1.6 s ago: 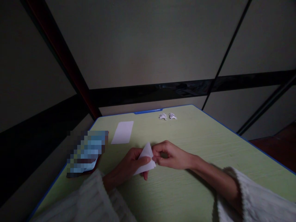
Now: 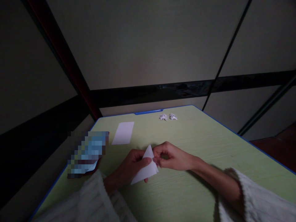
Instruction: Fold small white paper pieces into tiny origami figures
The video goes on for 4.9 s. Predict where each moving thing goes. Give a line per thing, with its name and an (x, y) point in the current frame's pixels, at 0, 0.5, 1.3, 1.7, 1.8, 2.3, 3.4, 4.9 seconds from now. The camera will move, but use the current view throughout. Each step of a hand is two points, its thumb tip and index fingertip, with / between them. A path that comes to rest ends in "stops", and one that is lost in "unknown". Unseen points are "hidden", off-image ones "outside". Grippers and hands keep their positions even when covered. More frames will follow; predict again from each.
white folded paper: (147, 166) (145, 167) (146, 171) (146, 169) (145, 169) (145, 169) (146, 169) (145, 176)
left hand: (155, 160)/(153, 167) (152, 159)/(151, 167) (153, 161)/(150, 167) (153, 159)/(152, 165) (153, 159)/(152, 165) (152, 158)/(152, 165) (151, 157)/(148, 165) (152, 158)/(144, 168)

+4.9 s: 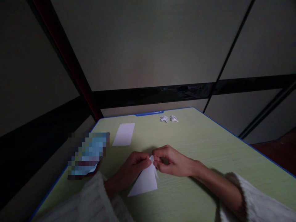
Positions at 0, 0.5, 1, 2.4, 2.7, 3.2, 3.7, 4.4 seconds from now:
white folded paper: (146, 179) (146, 177) (146, 181) (147, 181) (148, 184) (146, 184) (146, 186) (144, 190)
thin white paper strip: (156, 171) (156, 171) (156, 171) (157, 174) (158, 174) (157, 174) (158, 157) (158, 141)
right hand: (159, 166)/(161, 169) (155, 162)/(158, 166) (157, 164)/(160, 167) (155, 162)/(157, 168) (156, 163)/(158, 169) (157, 162)/(158, 167) (159, 163)/(159, 168) (164, 138)/(164, 141)

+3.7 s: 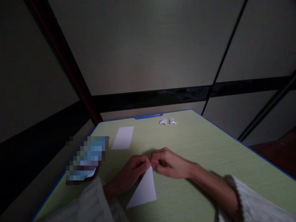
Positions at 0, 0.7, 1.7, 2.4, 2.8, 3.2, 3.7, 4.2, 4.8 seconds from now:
white folded paper: (145, 190) (142, 195) (147, 152) (147, 148) (149, 153) (151, 154) (150, 163) (148, 163) (142, 161)
thin white paper strip: (155, 161) (156, 144) (166, 121) stops
left hand: (151, 163)/(144, 173) (152, 169)/(147, 176) (147, 152)/(145, 157) (149, 158)/(147, 151) (146, 159)/(150, 154) (149, 157)/(151, 163) (149, 158)/(148, 162) (149, 157)/(145, 160) (146, 154)/(141, 158)
right hand: (157, 167)/(157, 172) (163, 141)/(162, 144) (148, 154)/(158, 160) (149, 151)/(157, 155) (151, 150)/(156, 154) (149, 153)/(152, 153) (153, 158)/(149, 154) (151, 158)/(148, 153) (146, 160)/(144, 155)

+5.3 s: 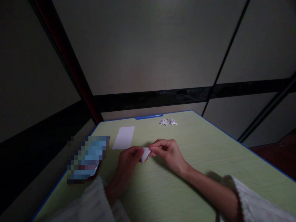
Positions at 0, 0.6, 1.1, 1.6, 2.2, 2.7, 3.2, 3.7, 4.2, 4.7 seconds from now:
white folded paper: (145, 154) (146, 153) (148, 150) (153, 161) (155, 158) (151, 150) (153, 153) (156, 157) (150, 158) (150, 165)
left hand: (146, 149)/(146, 155) (146, 150)/(146, 157) (149, 153)/(148, 161) (153, 162)/(152, 172) (151, 158)/(147, 170) (146, 151)/(144, 163) (147, 149)/(142, 164) (152, 157)/(147, 169) (149, 153)/(147, 163) (151, 159)/(147, 169)
right hand: (149, 149)/(149, 151) (150, 147)/(151, 150) (152, 144)/(153, 147) (150, 158)/(152, 162) (150, 151)/(156, 156) (154, 144)/(156, 153) (154, 150)/(150, 148) (150, 155)/(152, 158) (150, 156)/(153, 165) (149, 172)/(150, 174)

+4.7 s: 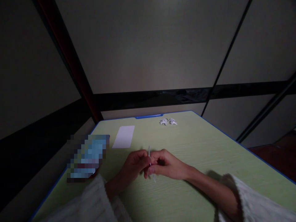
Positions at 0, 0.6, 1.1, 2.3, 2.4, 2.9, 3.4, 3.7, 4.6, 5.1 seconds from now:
white folded paper: (150, 163) (152, 165) (152, 158) (148, 149) (148, 148) (151, 166) (151, 164) (150, 163) (147, 142) (147, 141)
left hand: (152, 158)/(147, 168) (151, 157)/(149, 166) (149, 153)/(147, 163) (150, 151)/(148, 159) (148, 151)/(147, 157) (156, 170)/(155, 162) (160, 181)/(158, 165) (158, 176)/(155, 168) (137, 144)/(136, 147) (137, 144)/(138, 144)
right hand: (150, 171)/(151, 173) (149, 172)/(154, 174) (152, 151)/(154, 162) (155, 142)/(157, 149) (155, 142)/(159, 144) (149, 159)/(155, 162) (150, 174)/(158, 163) (151, 170)/(154, 166) (161, 136)/(163, 140) (162, 135)/(164, 140)

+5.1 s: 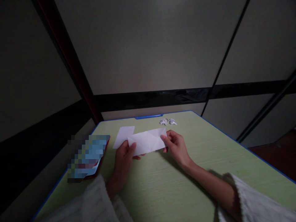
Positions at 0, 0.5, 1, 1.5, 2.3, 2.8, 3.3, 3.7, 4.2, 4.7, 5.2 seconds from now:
white folded paper: (147, 141) (150, 142) (148, 150) (157, 158) (155, 165) (158, 166) (156, 165) (156, 168) (155, 164) (153, 167) (153, 165)
left hand: (138, 144)/(139, 144) (143, 146)/(140, 143) (138, 144)/(137, 146) (141, 145)/(145, 150) (150, 155)/(148, 159) (152, 162)/(155, 157) (150, 156)/(153, 153) (151, 155)/(150, 162) (148, 152)/(147, 159) (148, 152)/(148, 157) (146, 151)/(147, 155)
right hand: (162, 135)/(164, 140) (160, 137)/(162, 139) (158, 141)/(156, 143) (154, 146)/(153, 150) (151, 156)/(150, 155) (151, 152)/(154, 151) (155, 151)/(152, 150) (154, 153)/(151, 154) (157, 145)/(153, 143) (154, 159)/(149, 153) (153, 151)/(153, 153)

